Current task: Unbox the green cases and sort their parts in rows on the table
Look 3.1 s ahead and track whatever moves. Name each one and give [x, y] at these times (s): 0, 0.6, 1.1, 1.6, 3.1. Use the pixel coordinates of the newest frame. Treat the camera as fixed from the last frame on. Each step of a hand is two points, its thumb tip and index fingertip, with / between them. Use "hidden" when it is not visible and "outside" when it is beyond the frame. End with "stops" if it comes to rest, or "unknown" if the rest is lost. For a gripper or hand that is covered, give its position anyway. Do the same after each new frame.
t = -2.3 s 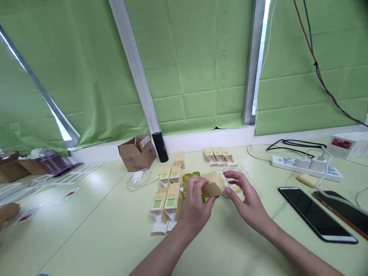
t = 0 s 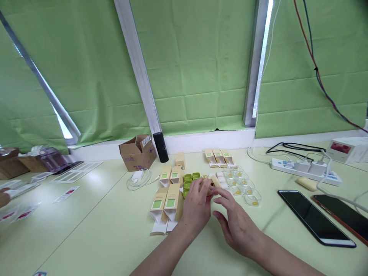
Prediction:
small tan carton with green label: [212, 186] [214, 188] [213, 188] [213, 190] [200, 176]
green case with clear lid: hidden hidden hidden [215, 188] [225, 193]
left hand: [205, 194]/[213, 183] [208, 197]/[215, 184] [209, 196]/[214, 176] [209, 197]/[214, 178] [196, 185]/[195, 169]
right hand: [219, 212]/[211, 201] [227, 193]/[221, 183] [228, 190]/[221, 182] [226, 190]/[221, 190] [229, 182]/[231, 187]

